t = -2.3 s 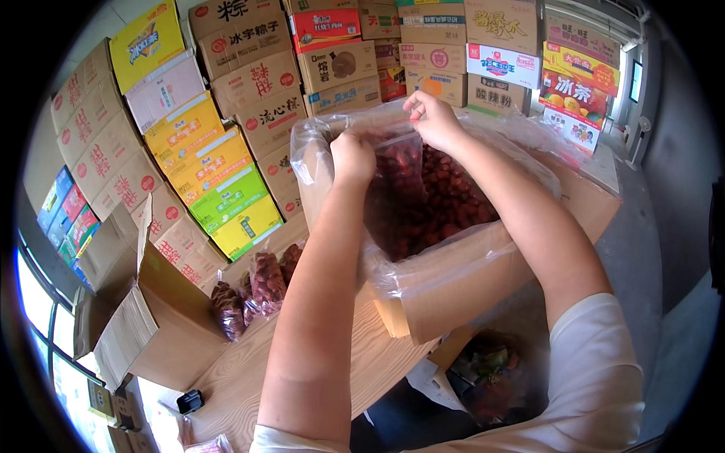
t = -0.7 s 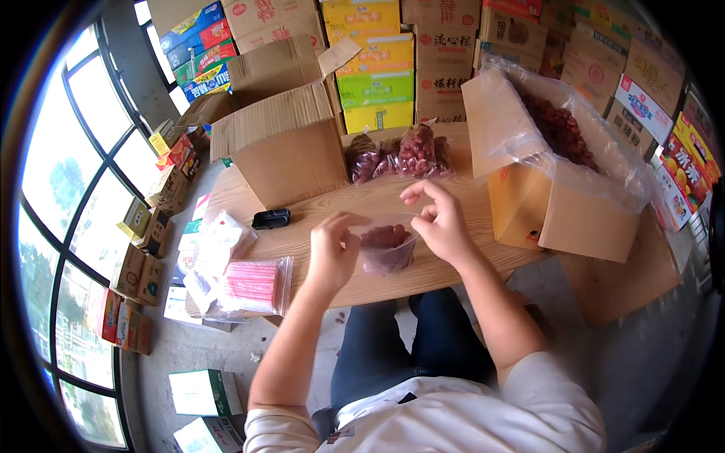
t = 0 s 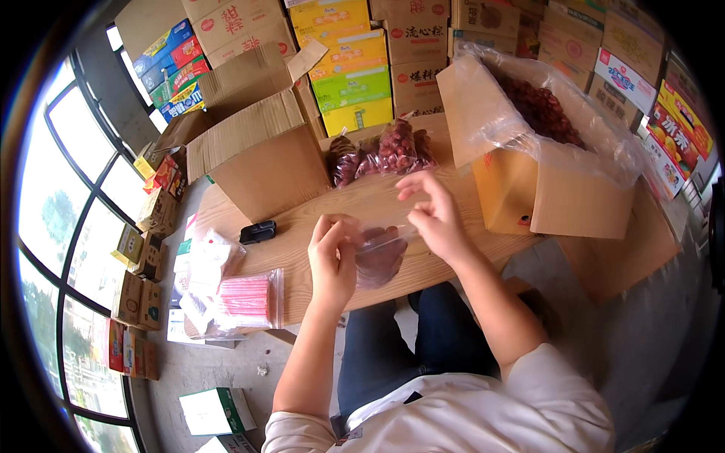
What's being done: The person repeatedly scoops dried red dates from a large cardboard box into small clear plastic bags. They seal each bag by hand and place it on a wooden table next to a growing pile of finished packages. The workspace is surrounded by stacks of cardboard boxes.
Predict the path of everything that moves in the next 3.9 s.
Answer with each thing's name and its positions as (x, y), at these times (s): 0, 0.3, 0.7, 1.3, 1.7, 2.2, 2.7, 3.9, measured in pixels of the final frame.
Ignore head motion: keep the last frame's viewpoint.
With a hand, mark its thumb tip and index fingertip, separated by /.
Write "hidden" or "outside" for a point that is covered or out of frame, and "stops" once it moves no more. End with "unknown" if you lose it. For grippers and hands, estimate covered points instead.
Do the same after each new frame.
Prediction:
left hand: (343, 246)/(355, 244) (333, 244)/(345, 241) (339, 256)/(358, 245) (372, 258)/(367, 248) stops
right hand: (414, 218)/(403, 195) (409, 222)/(396, 201) (413, 224)/(399, 206) (408, 242)/(410, 229) (407, 238)/(408, 236) (414, 235)/(415, 233) (414, 233)/(416, 232) (397, 244)/(399, 226)

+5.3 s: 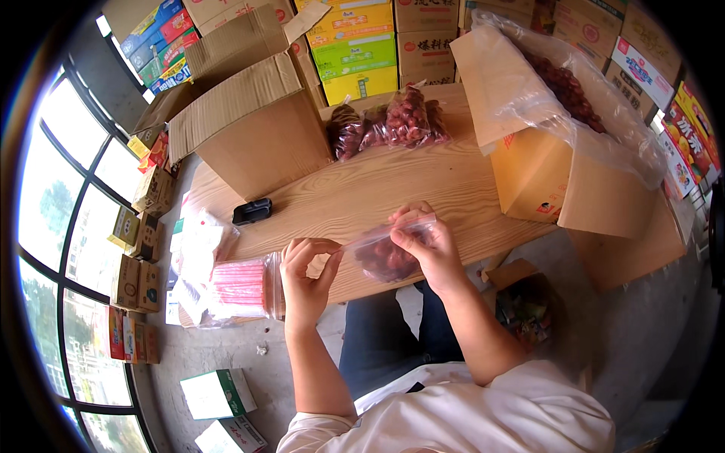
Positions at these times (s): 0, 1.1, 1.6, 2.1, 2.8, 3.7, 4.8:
clear zip bag filled with red dates: (386, 251) (389, 253) (389, 253) (390, 254) (395, 254) (390, 206) (359, 117)
left hand: (339, 254)/(336, 250) (358, 254)/(355, 249) (364, 252)/(364, 244) (373, 249)/(371, 244) (386, 246)/(380, 240) (313, 243)/(309, 232) (258, 231)/(248, 215)
right hand: (394, 234)/(397, 225) (393, 236)/(394, 235) (392, 238)/(393, 237) (389, 240)/(392, 238) (404, 235)/(407, 234) (392, 227)/(406, 168) (351, 125)/(360, 89)

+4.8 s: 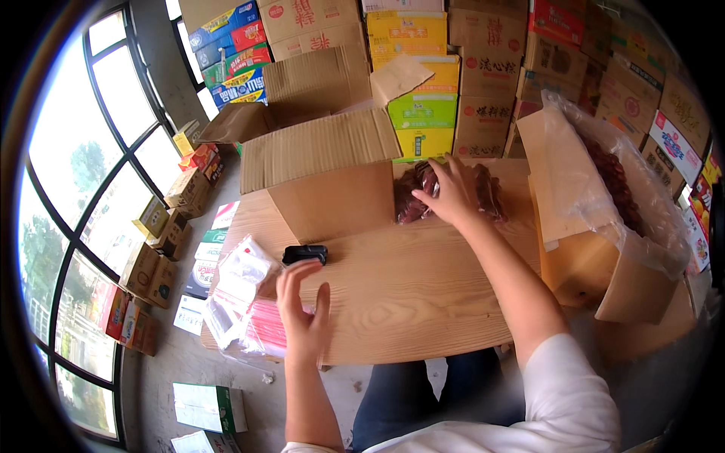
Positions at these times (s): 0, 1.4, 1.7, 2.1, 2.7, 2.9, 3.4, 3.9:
clear zip bag with red seal strip: hidden hidden hidden (320, 88) (341, 77) (424, 204) (453, 362) (469, 356)
left hand: (323, 286)/(317, 269) (334, 124)/(325, 127) (337, 119)/(325, 120) (315, 97)/(322, 89) (323, 89)/(324, 62) (382, 233)/(379, 189) (421, 374)/(432, 346) (437, 380)/(402, 327)
right hand: (419, 192)/(433, 158) (480, 292)/(485, 280) (481, 291)/(485, 283) (481, 290)/(483, 285) (484, 288)/(489, 283) (499, 285)/(492, 275) (521, 313)/(479, 313) (496, 332)/(501, 302)

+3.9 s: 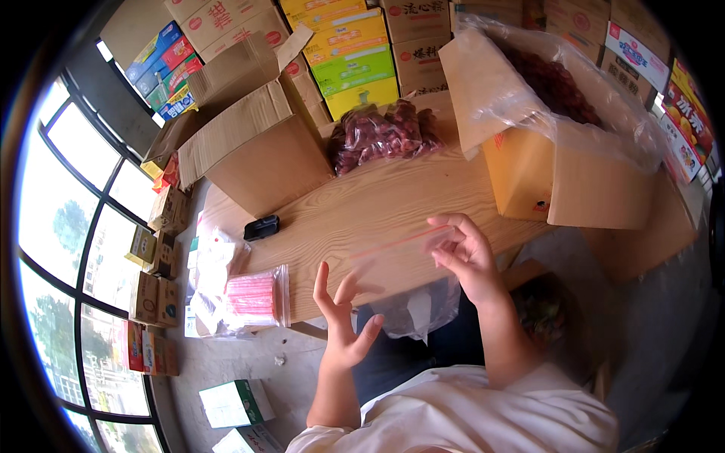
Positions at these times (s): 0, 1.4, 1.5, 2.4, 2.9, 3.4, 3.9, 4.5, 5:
clear zip bag with red seal strip: (406, 283) (393, 293) (395, 293) (392, 308) (389, 288) (364, 227) (360, 222) (359, 221) (359, 212)
left hand: (380, 313)/(326, 262) (373, 306)/(372, 295) (364, 301)/(365, 295) (339, 290)/(350, 282) (337, 265)/(347, 253) (331, 207)/(335, 194) (328, 209)/(336, 192) (325, 204)/(332, 190) (323, 202)/(331, 187)
right hand: (433, 255)/(431, 222) (419, 284)/(423, 277) (418, 285)/(424, 279) (595, 116)/(601, 107) (600, 96)/(603, 75) (514, 64)/(509, 55) (478, 75)/(482, 68) (515, 114)/(510, 102) (520, 68)/(522, 59)

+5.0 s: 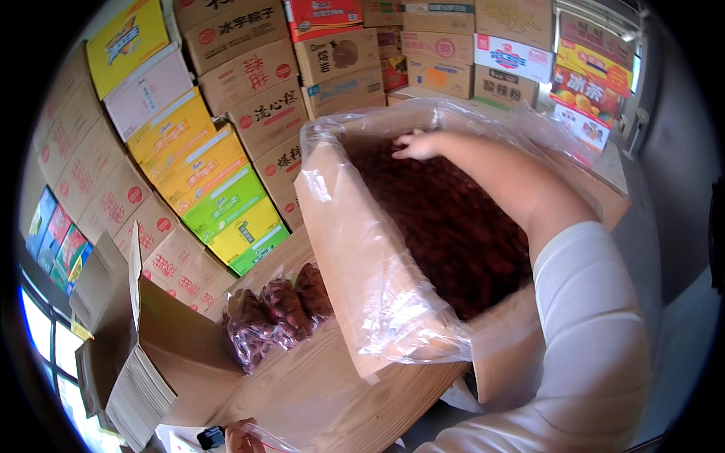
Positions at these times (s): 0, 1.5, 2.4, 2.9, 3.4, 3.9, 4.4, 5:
clear zip bag with red seal strip: (289, 435) (295, 435) outside outside outside outside stops
left hand: (253, 438)/(251, 426) (259, 441)/(254, 433) outside outside outside outside outside outside
right hand: (391, 161)/(391, 143) (425, 157)/(429, 138) (414, 229)/(425, 197) (399, 239)/(401, 211) (404, 245)/(411, 233) (410, 253)/(413, 234) (425, 271)/(441, 263) (439, 269)/(430, 261)

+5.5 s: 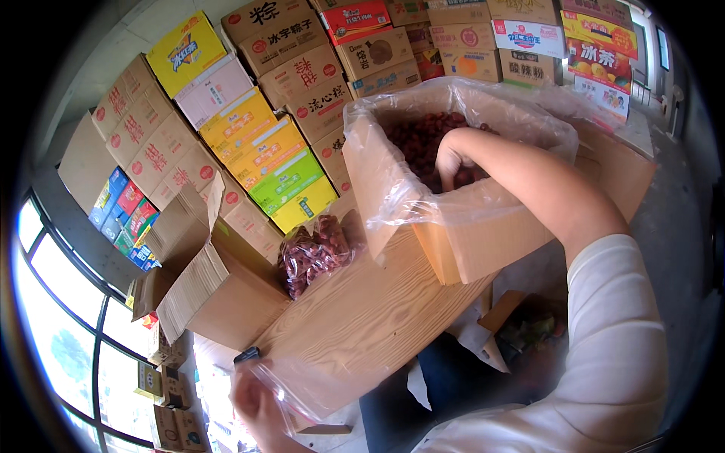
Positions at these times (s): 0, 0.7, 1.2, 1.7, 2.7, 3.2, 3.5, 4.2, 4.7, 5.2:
clear zip bag with red seal strip: (312, 383) (342, 37) (445, 117) (445, 136) (455, 139) (449, 142) (449, 148) (448, 151) (430, 129) (435, 129)
left hand: (266, 380)/(267, 367) (295, 44)/(286, 30) (417, 120)/(419, 112) (426, 137)/(431, 130) (432, 136)/(429, 128) (436, 133)/(435, 124) (435, 132)/(433, 124) (427, 129)/(422, 126) (417, 126)/(409, 117) (419, 128)/(413, 115)
right hand: (449, 202)/(438, 195) (446, 209)/(450, 201) (452, 210)/(455, 197) (451, 204)/(440, 201) (415, 98)/(419, 86) (415, 92)/(426, 80) (414, 89)/(424, 80) (420, 98)/(419, 111) (428, 187)/(425, 188) (433, 180)/(436, 181)

